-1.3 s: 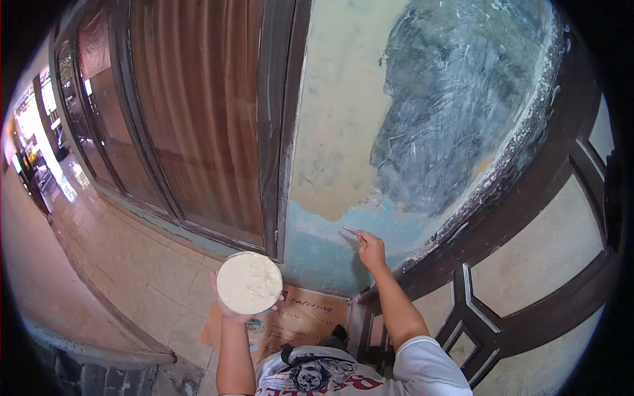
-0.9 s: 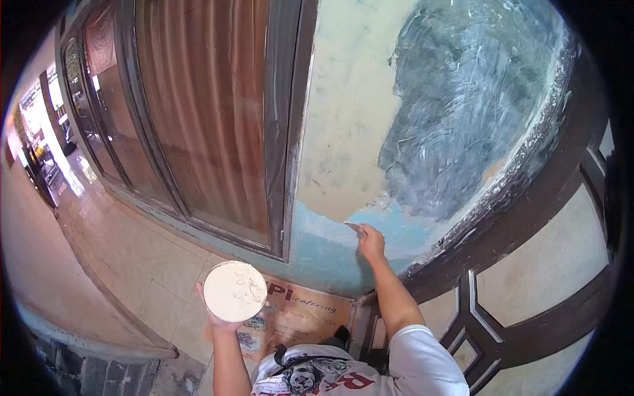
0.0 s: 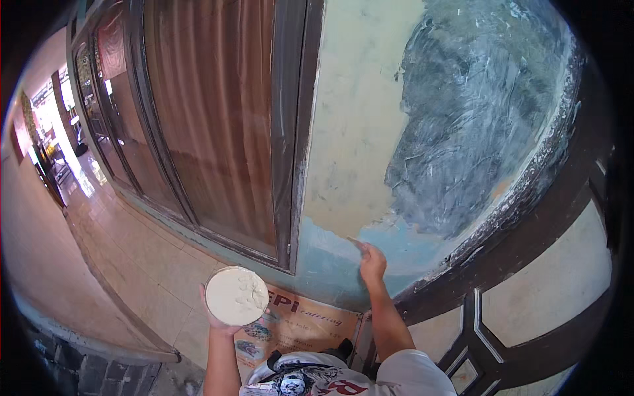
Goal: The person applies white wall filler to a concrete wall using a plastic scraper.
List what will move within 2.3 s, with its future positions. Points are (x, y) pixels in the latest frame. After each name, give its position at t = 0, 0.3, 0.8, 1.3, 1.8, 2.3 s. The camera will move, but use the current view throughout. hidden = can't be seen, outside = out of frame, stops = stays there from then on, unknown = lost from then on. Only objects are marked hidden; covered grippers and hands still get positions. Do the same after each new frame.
small plastic scraper: (358, 245) (366, 239) (360, 249) (370, 236) (365, 248) (357, 248)

